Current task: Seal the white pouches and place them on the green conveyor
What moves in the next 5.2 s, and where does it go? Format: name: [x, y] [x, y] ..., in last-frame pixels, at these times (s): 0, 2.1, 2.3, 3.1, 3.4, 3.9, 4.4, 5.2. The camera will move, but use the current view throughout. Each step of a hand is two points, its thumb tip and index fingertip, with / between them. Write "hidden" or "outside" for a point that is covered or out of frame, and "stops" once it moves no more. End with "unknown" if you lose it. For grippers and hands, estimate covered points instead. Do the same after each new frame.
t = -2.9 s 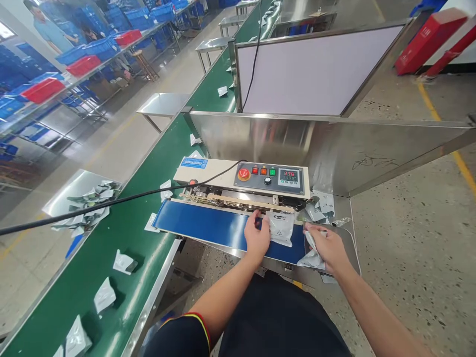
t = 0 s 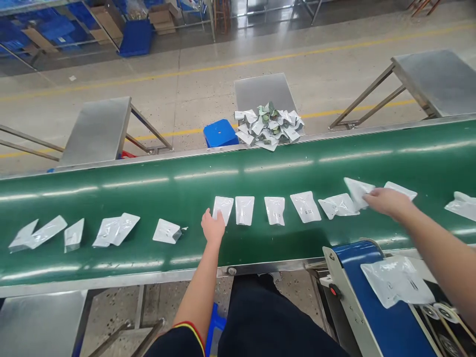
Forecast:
bunch of white pouches: [222, 209] outside outside outside outside hidden hidden hidden
left hand: [220, 212]/[211, 209] outside/[340, 336] outside outside outside outside outside outside

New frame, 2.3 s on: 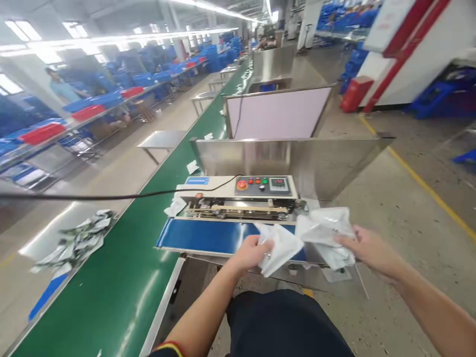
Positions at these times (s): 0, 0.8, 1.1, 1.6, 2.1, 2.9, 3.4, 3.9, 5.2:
bunch of white pouches: [277, 248] [307, 200] [310, 198] hidden hidden hidden hidden hidden hidden
bunch of white pouches: [326, 236] [318, 201] [320, 203] hidden hidden hidden hidden hidden hidden
white pouch: hidden hidden hidden [315, 202] [331, 233] [300, 226] [264, 222] [233, 220] [233, 220]
white pouch: hidden hidden hidden hidden hidden hidden [315, 208] [328, 218] [260, 223]
left hand: [273, 243]/[271, 249] [315, 205]/[299, 201] [313, 212]/[307, 208] [292, 238]/[291, 237] [316, 235]/[317, 237] [286, 221]/[288, 230] [255, 225]/[253, 226] [320, 223]/[318, 214] [263, 224]/[261, 222]
right hand: [328, 236]/[330, 230] [320, 198]/[320, 207] [330, 202]/[329, 206] [310, 211]/[312, 215] [325, 221]/[332, 234] [305, 223]/[305, 229] [310, 209]/[309, 209] [327, 216]/[328, 219] [310, 214]/[316, 217]

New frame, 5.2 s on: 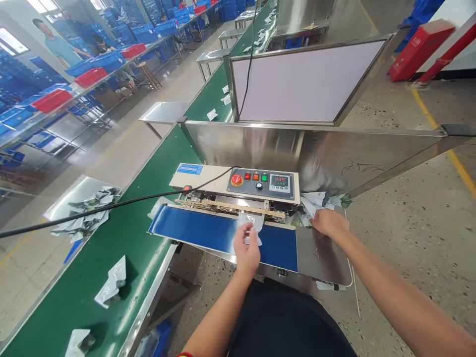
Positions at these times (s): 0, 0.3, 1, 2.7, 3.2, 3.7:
white pouch: [251, 226] [229, 224] [229, 224] hidden hidden hidden
white pouch: hidden [333, 218] [321, 246] [143, 220] stops
white pouch: hidden hidden hidden hidden [147, 232] [156, 246]
left hand: [254, 228]/[253, 224] [315, 242]/[308, 227] [303, 240]/[305, 243] unknown
right hand: [313, 217]/[320, 221] [331, 210]/[330, 215] [322, 244]/[317, 243] unknown

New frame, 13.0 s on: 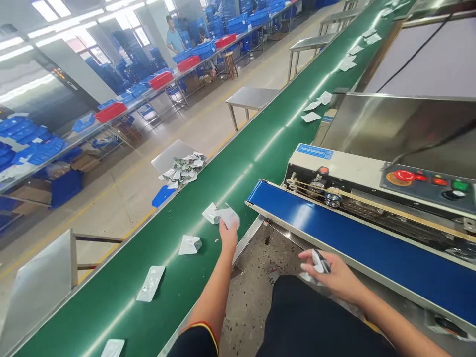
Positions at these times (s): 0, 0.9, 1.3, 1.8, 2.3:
white pouch: [228, 216] outside [453, 256] [375, 224] [375, 224]
white pouch: [318, 266] outside outside outside outside
left hand: [236, 218]/[232, 215] [475, 257]/[465, 271] [435, 240]/[426, 246] outside outside/[465, 278]
right hand: [300, 265]/[301, 262] outside outside outside outside

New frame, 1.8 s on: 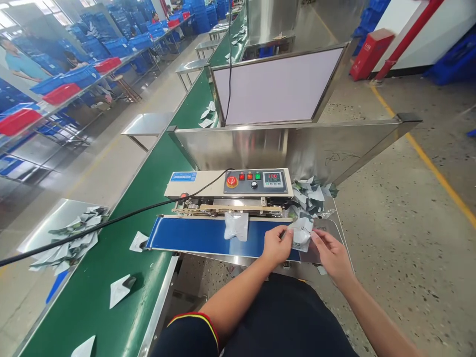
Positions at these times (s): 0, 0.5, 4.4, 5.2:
white pouch: hidden hidden [290, 244] [279, 228]
white pouch: hidden hidden [314, 268] [299, 258]
left hand: [293, 229]/[295, 233] [287, 222]/[284, 236] [276, 234]/[281, 239] [269, 218]/[271, 225]
right hand: [311, 231]/[305, 228] [310, 225]/[311, 230] [310, 251]/[303, 252] [291, 224]/[291, 230]

